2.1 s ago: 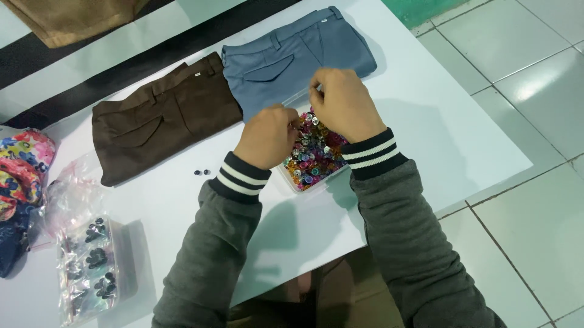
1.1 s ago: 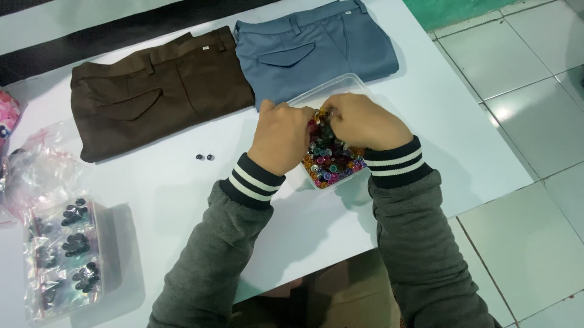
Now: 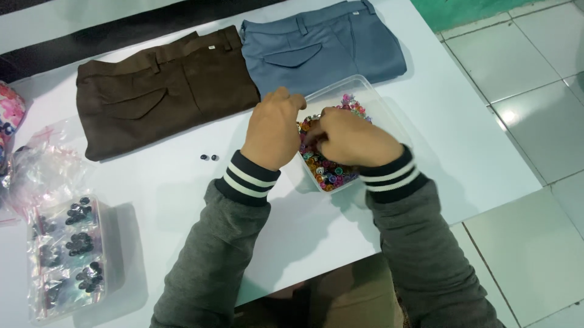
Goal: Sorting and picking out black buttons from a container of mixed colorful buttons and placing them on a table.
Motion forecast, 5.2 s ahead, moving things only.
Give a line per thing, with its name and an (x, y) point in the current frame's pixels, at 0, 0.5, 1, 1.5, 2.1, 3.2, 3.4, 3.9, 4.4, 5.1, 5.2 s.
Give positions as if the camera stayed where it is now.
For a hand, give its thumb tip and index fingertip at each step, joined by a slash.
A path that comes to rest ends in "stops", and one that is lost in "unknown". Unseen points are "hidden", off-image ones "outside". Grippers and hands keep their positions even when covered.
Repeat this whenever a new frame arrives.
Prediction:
left hand: (287, 124)/(300, 108) (286, 123)/(299, 111) (287, 122)/(298, 112) (289, 123)/(299, 112) (302, 132)/(305, 133) (320, 113)/(329, 103) (291, 122)/(316, 110) (285, 122)/(303, 96) (288, 118)/(307, 99) stops
right hand: (319, 146)/(315, 137) (323, 133)/(315, 135) (346, 119)/(337, 115) (338, 127)/(330, 124) (357, 101)/(345, 107) (351, 99)/(335, 87) (354, 92)/(339, 94) (347, 96)/(337, 99) (335, 125)/(328, 119) (337, 107)/(322, 103) (338, 109)/(326, 107)

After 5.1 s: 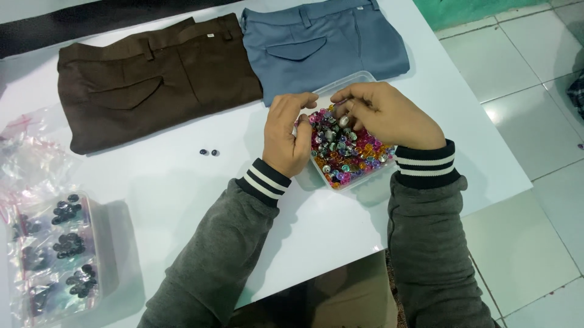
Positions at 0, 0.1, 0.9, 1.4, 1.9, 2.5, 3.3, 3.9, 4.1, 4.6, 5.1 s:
left hand: (301, 116)/(319, 97) (301, 116)/(319, 97) (295, 115)/(311, 89) (298, 116)/(314, 90) (300, 117)/(313, 89) (310, 120)/(323, 112) (324, 138)/(326, 145) (335, 133)/(340, 131) (359, 153)/(365, 130) (303, 122)/(313, 133) (328, 146)/(342, 139)
right hand: (349, 105)/(332, 100) (349, 106)/(336, 104) (331, 128)/(328, 125) (342, 113)/(322, 125) (307, 146)/(323, 124) (377, 95)/(357, 86) (389, 78)/(374, 75) (396, 67)/(387, 70) (392, 67)/(383, 70) (389, 66)/(382, 67) (387, 67)/(380, 68)

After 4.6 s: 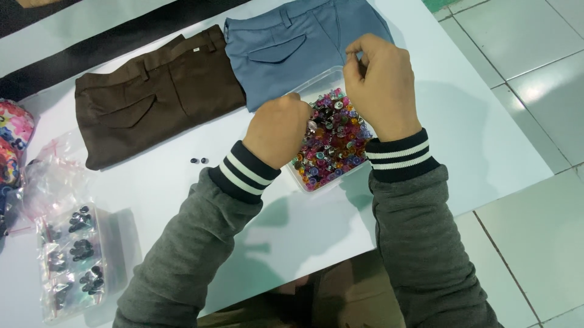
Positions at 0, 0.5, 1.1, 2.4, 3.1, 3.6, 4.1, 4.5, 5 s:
black button: hidden hidden hidden hidden hidden hidden (300, 121) (298, 110) (276, 108)
left hand: (283, 122)/(293, 131) (310, 143)/(326, 135) (268, 145)/(293, 135) (264, 143)/(284, 122) (262, 142)/(284, 125) (263, 142)/(285, 126) (294, 134)/(299, 119) (304, 118)/(304, 106) (275, 111)/(278, 109)
right hand: (353, 56)/(348, 58) (351, 58)/(346, 60) (334, 103)/(332, 106) (312, 141)/(297, 134) (304, 137)/(296, 138) (303, 138)/(296, 133) (303, 123)/(293, 127) (297, 111)/(296, 126) (290, 113)/(301, 115)

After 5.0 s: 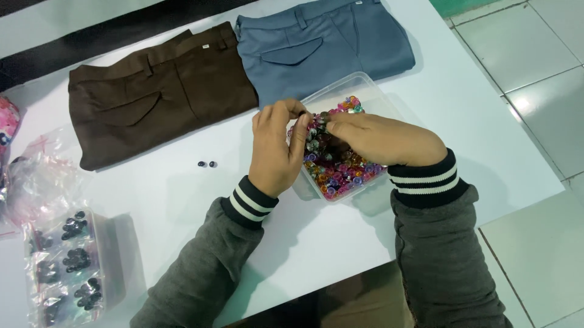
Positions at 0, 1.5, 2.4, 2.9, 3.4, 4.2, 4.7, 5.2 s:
black button: (304, 113) (284, 122) stops
left hand: (303, 117)/(305, 114) (282, 127)/(288, 117) (285, 124)/(289, 115) (286, 125)/(290, 115) stops
right hand: (322, 120)/(325, 121) (322, 129)/(321, 111) (336, 127)/(328, 117) (331, 156)/(329, 162) (344, 125)/(329, 121) (333, 157)/(319, 152) (333, 126)/(317, 114) (356, 113)/(353, 115)

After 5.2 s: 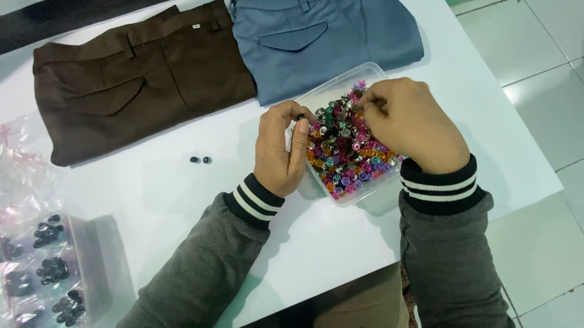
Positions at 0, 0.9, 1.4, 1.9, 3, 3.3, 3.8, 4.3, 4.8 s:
black button: (300, 118) (313, 117) (290, 148) (193, 176) (200, 177) stops
black button: hidden (332, 114) (294, 124) (216, 174) (208, 174) stops
left hand: (302, 122)/(304, 111) (312, 120)/(313, 109) (292, 152)/(291, 146) (196, 181)/(192, 175) (189, 172)/(189, 160) (182, 173)/(176, 164) (237, 195)/(246, 184) (350, 154)/(350, 155) (328, 122)/(331, 119)
right hand: (368, 110)/(364, 111) (335, 124)/(328, 112) (293, 137)/(286, 125) (215, 185)/(208, 181) (207, 167)/(200, 162) (207, 175)/(201, 163) (397, 178)/(390, 169) (414, 171)/(391, 164) (409, 157)/(391, 148)

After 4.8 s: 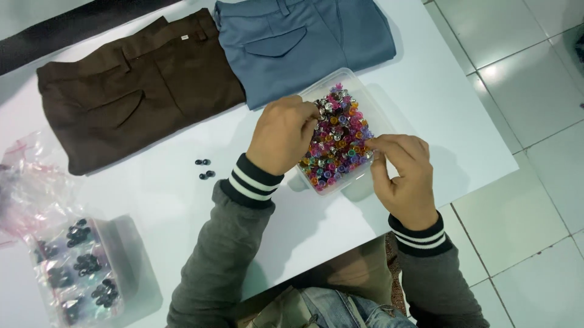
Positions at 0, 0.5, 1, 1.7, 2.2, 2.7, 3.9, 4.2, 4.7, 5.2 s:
black button: hidden hidden hidden (332, 114) (324, 106) (292, 101) (300, 104) stops
left hand: (312, 122)/(316, 119) (268, 108)/(287, 89) (267, 107)/(280, 88) (278, 112)/(290, 95) (309, 112)/(314, 102) (294, 103)/(298, 96) (301, 108)/(305, 101) (301, 104)/(307, 96) (306, 107)/(310, 99) (301, 105)/(307, 98)
right hand: (380, 152)/(365, 145) (340, 142)/(342, 112) (358, 139)/(345, 124) (338, 119)/(335, 112) (335, 111)/(327, 108) (335, 109)/(336, 96) (368, 135)/(340, 139) (340, 166)/(332, 172) (348, 116)/(341, 113) (355, 142)/(337, 137)

